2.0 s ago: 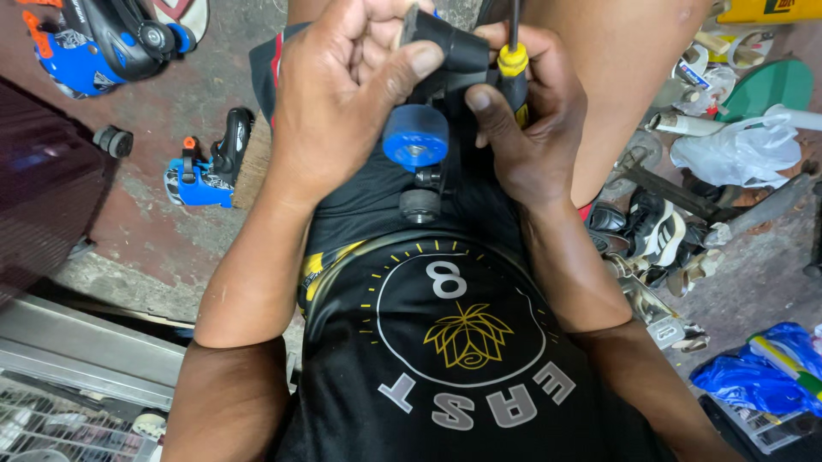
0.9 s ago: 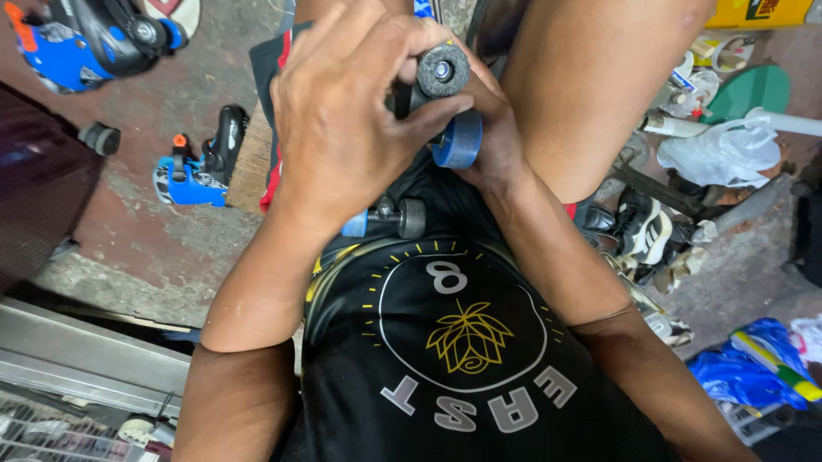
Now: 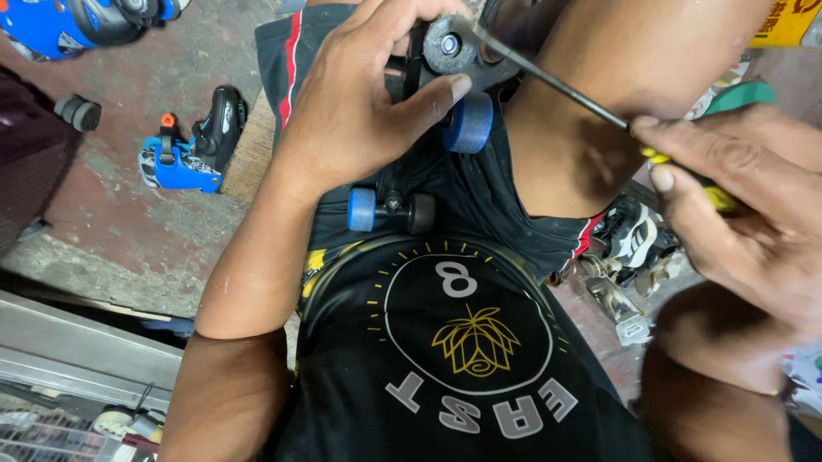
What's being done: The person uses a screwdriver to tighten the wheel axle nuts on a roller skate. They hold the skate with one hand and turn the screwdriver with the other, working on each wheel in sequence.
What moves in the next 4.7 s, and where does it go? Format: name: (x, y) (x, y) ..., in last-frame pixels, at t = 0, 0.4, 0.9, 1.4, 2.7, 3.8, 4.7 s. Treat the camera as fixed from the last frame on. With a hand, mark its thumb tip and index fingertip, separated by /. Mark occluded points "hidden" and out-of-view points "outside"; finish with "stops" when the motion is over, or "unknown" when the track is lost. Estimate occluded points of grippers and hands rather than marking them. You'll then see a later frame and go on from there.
black roller skate chassis with blue and black wheels: (417, 141) (429, 151) (432, 145) (433, 151) (429, 166) (410, 166) (417, 164)
yellow and black screwdriver: (649, 139) (674, 120) (677, 124) (643, 163) (616, 110) (637, 146) hidden
left hand: (458, 90)/(452, 16) (467, 98)/(466, 29) (473, 94)/(471, 33) (468, 93)/(457, 39) (451, 119)/(456, 63) (440, 111)/(430, 54) (444, 109)/(440, 54)
right hand: (668, 168)/(662, 122) (679, 157)/(671, 127) (664, 207)/(649, 144) (649, 239)/(629, 166) (589, 175)/(599, 118) (609, 181)/(610, 147) unknown

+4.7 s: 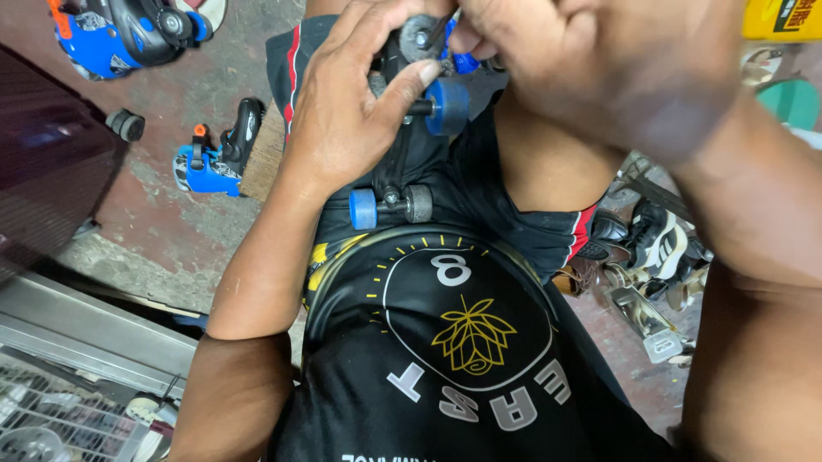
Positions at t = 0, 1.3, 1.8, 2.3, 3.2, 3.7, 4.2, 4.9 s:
black roller skate chassis with blue and black wheels: (403, 128) (395, 122) (382, 122) (378, 133) (385, 128) (382, 130) (382, 138) (375, 142)
yellow and black screwdriver: hidden (593, 66) (564, 93) (432, 53) (454, 25) (452, 32) (449, 34) (478, 23)
left hand: (427, 72)/(418, 15) (412, 81)/(413, 7) (395, 79)/(391, 12) unknown

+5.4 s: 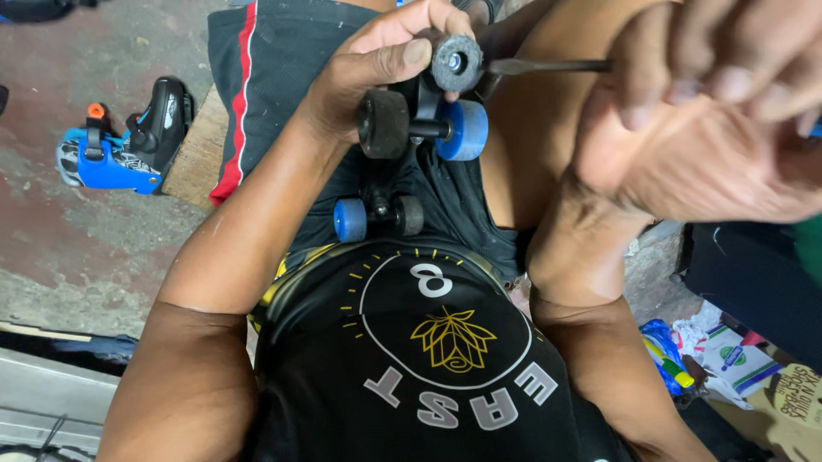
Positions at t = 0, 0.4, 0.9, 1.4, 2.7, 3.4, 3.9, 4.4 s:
black roller skate chassis with blue and black wheels: (411, 141) (413, 141) (409, 128) (407, 127) (420, 133) (431, 131) (426, 132) (424, 131)
yellow and black screwdriver: (597, 65) (723, 6) (678, 27) (658, 94) (701, 72) hidden hidden hidden
left hand: (413, 51)/(457, 54) (425, 52)/(467, 52) (401, 27)/(443, 44) (399, 23)/(442, 38) (441, 35)/(464, 49) (441, 39)/(464, 43) (429, 41)/(455, 52) (425, 42)/(448, 59)
right hand: outside/(763, 112) (772, 61)/(682, 27) (630, 36)/(592, 40) (534, 52)/(529, 54) (576, 42)/(557, 42) unknown

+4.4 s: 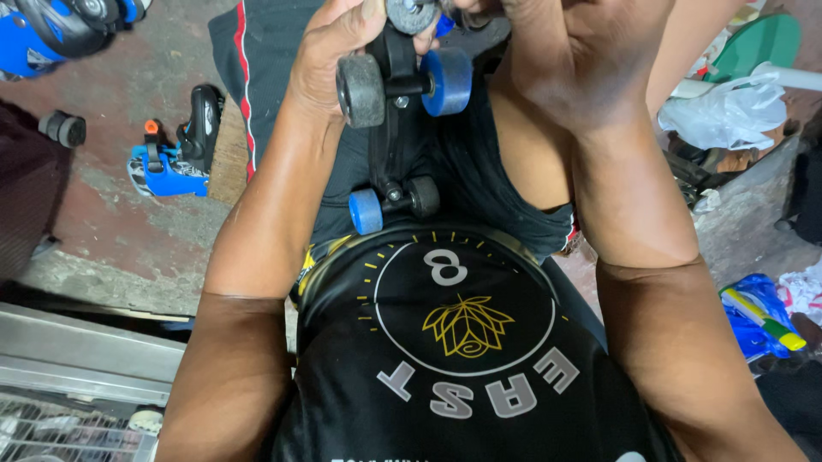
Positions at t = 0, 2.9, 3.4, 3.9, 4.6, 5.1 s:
yellow and black screwdriver: hidden hidden hidden (662, 34) (627, 15) (721, 9)
left hand: (371, 12)/(414, 23) (372, 4)/(414, 19) (383, 12)/(415, 12) (379, 9)/outside (377, 7)/outside outside

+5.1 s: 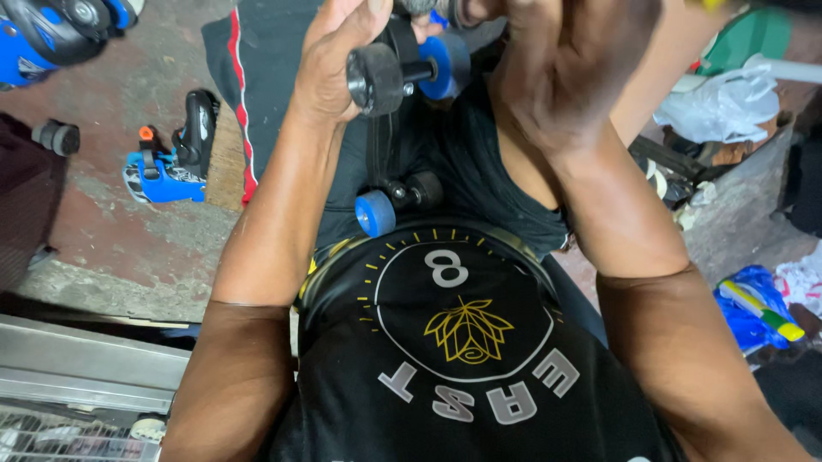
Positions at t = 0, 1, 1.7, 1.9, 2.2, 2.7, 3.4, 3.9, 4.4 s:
black roller skate chassis with blue and black wheels: (401, 105) (408, 96) (428, 105) (427, 102) (396, 95) (389, 99) (401, 97) (406, 95) (408, 100)
yellow and black screwdriver: (719, 4) outside outside outside outside outside (656, 13) outside (721, 67)
left hand: (370, 2)/outside outside (426, 18)/outside (426, 11)/outside outside outside outside outside outside
right hand: outside/(487, 6) (449, 10)/outside (462, 3)/outside (463, 4)/outside outside outside outside outside outside

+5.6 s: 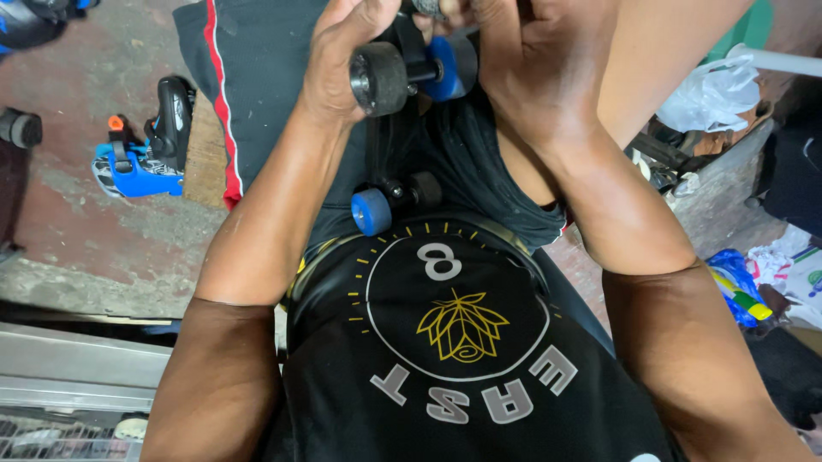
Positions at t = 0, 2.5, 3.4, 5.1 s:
left hand: outside outside outside/(414, 8) outside/(427, 13)
right hand: outside/(456, 1) (517, 2)/(491, 37) (494, 14)/(480, 12) (469, 8)/(483, 9)

